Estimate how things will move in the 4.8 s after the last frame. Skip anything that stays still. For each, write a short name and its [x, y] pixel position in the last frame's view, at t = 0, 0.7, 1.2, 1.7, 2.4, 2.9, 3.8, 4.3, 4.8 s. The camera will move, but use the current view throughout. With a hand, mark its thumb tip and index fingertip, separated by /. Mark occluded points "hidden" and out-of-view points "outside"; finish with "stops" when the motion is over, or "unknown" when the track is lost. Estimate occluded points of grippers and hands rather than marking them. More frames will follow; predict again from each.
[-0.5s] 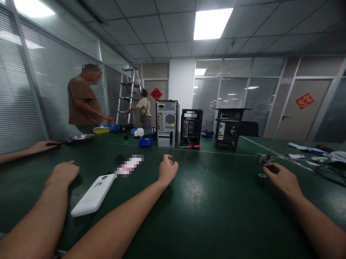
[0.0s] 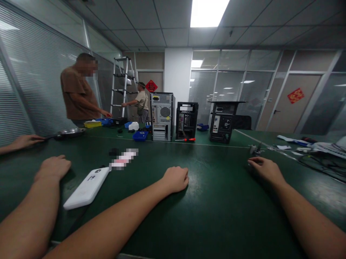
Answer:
left hand: [188, 179]/[185, 179] [188, 176]/[183, 178] [183, 173]/[179, 175] [183, 173]/[179, 175] [184, 173]/[180, 173] stops

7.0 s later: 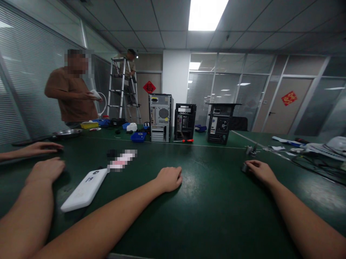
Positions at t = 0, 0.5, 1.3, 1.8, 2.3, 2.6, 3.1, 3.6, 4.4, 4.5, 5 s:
small stack of metal nuts: [244, 168] [245, 168] [242, 166] [222, 171] [194, 179] [205, 165] [194, 178] [216, 174] [247, 169] [247, 169] hidden
left hand: [182, 178]/[179, 177] [183, 178]/[180, 177] [182, 178]/[179, 177] [189, 178]/[184, 178] [190, 180]/[189, 181] [187, 178]/[187, 177] [193, 179]/[189, 184] [187, 176]/[185, 179] stops
right hand: [247, 164]/[245, 164] [246, 163]/[247, 165] [239, 168]/[240, 164] [202, 178]/[196, 172] [194, 185]/[188, 175] [206, 170]/[199, 161] [193, 181]/[193, 180] [238, 160]/[235, 162] [249, 157]/[250, 156] [249, 158]/[249, 157] [244, 163]/[243, 161]

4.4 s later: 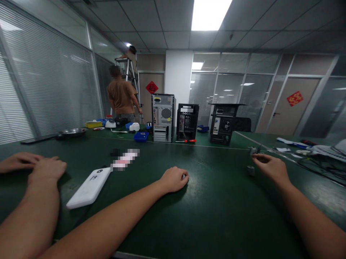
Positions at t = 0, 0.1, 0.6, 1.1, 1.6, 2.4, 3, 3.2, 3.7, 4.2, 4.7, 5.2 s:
small stack of metal nuts: [251, 170] [251, 170] hidden hidden hidden hidden [242, 165] [232, 169] [197, 181] [205, 165] hidden hidden
left hand: [189, 178]/[188, 179] [189, 178]/[188, 179] [189, 178]/[188, 179] [189, 178]/[189, 179] [189, 178]/[188, 179] [188, 178]/[188, 179] [189, 178]/[188, 179] [191, 178]/[189, 179] [194, 181]/[194, 182] [189, 177]/[191, 176] [197, 184]/[190, 188] [193, 177]/[189, 184]
right hand: [253, 159]/[254, 157] [254, 159]/[253, 158] [249, 164]/[247, 162] [251, 164]/[251, 165] [250, 164]/[251, 164] [250, 165]/[248, 166] [240, 169]/[240, 164] [222, 167]/[220, 162] [196, 187]/[192, 178] [206, 170]/[199, 161] [196, 186]/[195, 183] [226, 165]/[224, 165]

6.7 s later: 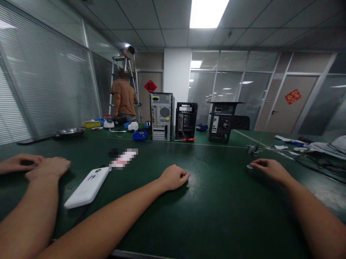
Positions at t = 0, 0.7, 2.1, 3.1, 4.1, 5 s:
small stack of metal nuts: [249, 169] [249, 169] [251, 172] [195, 179] [195, 177] [232, 173]
right hand: [252, 164]/[252, 165] [250, 163]/[250, 164] [248, 167]/[247, 167] [194, 186]/[189, 178] [194, 182]/[193, 179] [251, 158]/[247, 162]

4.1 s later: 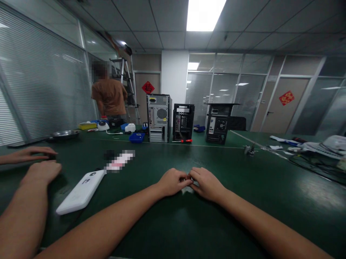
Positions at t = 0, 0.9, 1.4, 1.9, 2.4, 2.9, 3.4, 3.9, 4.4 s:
small stack of metal nuts: [191, 178] [229, 174] [247, 172] [251, 172] [255, 171] [259, 170] [255, 168] hidden hidden
right hand: [190, 184]/[190, 182] [247, 159]/[244, 162] [255, 157]/[253, 156] [242, 172]/[240, 169] [249, 166]/[250, 165] [258, 167]/[264, 166] [256, 164]/[257, 164] [254, 164]/[254, 163] [252, 165]/[255, 167]

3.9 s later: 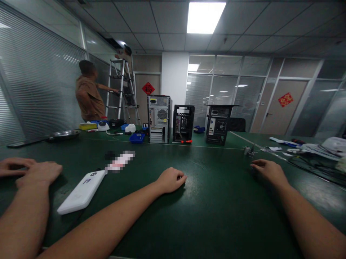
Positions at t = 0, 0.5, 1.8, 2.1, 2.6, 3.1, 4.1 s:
small stack of metal nuts: hidden hidden [193, 180] [196, 172] hidden hidden [250, 169]
left hand: [187, 178]/[182, 185] [187, 178]/[182, 184] [189, 180]/[189, 183] [186, 180]/[187, 179] [190, 182]/[188, 186] [188, 177]/[185, 181] [186, 177]/[184, 183]
right hand: [254, 165]/[253, 164] [251, 166]/[254, 168] [193, 186]/[185, 178] [199, 177]/[190, 168] [191, 184]/[189, 181] [226, 161]/[225, 162] [249, 163]/[249, 162]

